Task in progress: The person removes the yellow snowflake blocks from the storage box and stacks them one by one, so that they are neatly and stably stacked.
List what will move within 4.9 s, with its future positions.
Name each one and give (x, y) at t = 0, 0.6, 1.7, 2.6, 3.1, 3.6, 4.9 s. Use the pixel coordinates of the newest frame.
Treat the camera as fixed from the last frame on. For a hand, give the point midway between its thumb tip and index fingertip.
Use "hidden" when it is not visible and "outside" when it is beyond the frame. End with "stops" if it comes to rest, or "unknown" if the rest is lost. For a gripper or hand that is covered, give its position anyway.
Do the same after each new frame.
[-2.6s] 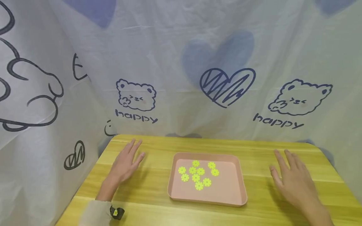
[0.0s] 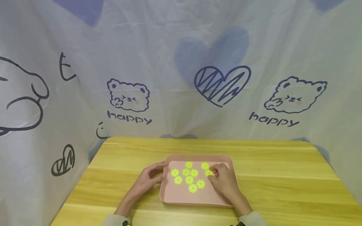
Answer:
yellow snowflake block: (209, 173) (209, 172) (219, 171) (239, 169) (245, 171) (249, 175) (248, 175)
right hand: (206, 171) (207, 167) (217, 168) (233, 166) (240, 167) (243, 171) (244, 166)

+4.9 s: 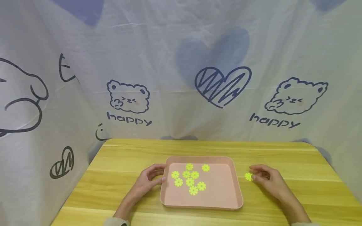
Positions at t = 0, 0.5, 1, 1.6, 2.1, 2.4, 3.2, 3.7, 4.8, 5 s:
yellow snowflake block: (201, 186) (201, 186) (201, 186) (201, 186) (202, 186) (203, 185) (206, 176) (209, 174) (233, 173) (238, 172)
right hand: (245, 167) (236, 161) (214, 165) (201, 177) (200, 182) (201, 179) (204, 172) (205, 171) (229, 171) (233, 169)

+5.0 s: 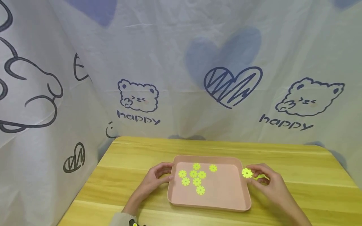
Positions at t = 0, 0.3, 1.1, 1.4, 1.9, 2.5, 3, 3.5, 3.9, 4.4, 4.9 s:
yellow snowflake block: (247, 173) (253, 171) (259, 175) (259, 177) stops
right hand: (242, 170) (248, 169) (254, 171) (254, 173) (253, 173) (252, 174) (252, 174) (252, 174) (252, 175) (252, 174) (255, 171)

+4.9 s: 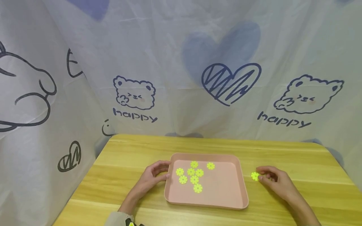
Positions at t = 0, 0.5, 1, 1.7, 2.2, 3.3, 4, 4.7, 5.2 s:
yellow snowflake block: (211, 166) (211, 166) (211, 166) (211, 166) (211, 165) (216, 172) (224, 167) (234, 168) (246, 167)
right hand: (252, 169) (244, 163) (224, 162) (212, 163) (209, 163) (213, 166) (221, 163) (230, 166) (242, 166)

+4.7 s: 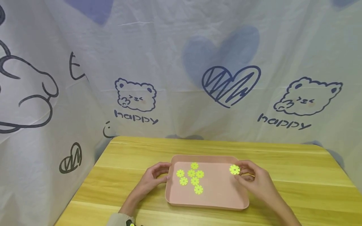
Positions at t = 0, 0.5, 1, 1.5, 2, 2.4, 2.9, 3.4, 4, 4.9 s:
yellow snowflake block: (235, 169) (246, 169) (252, 168) (257, 171) (257, 175) stops
right hand: (231, 168) (242, 167) (248, 167) (253, 168) (253, 171) stops

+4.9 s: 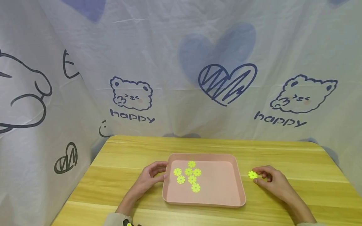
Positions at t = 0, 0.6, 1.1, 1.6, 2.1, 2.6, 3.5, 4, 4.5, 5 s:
yellow snowflake block: (197, 173) (197, 173) (197, 173) (197, 173) (197, 173) (197, 173) (203, 170) (207, 169) (213, 170) (225, 169)
right hand: (248, 171) (249, 165) (234, 163) (218, 166) (202, 164) (197, 166) (201, 165) (205, 165) (209, 166) (222, 167)

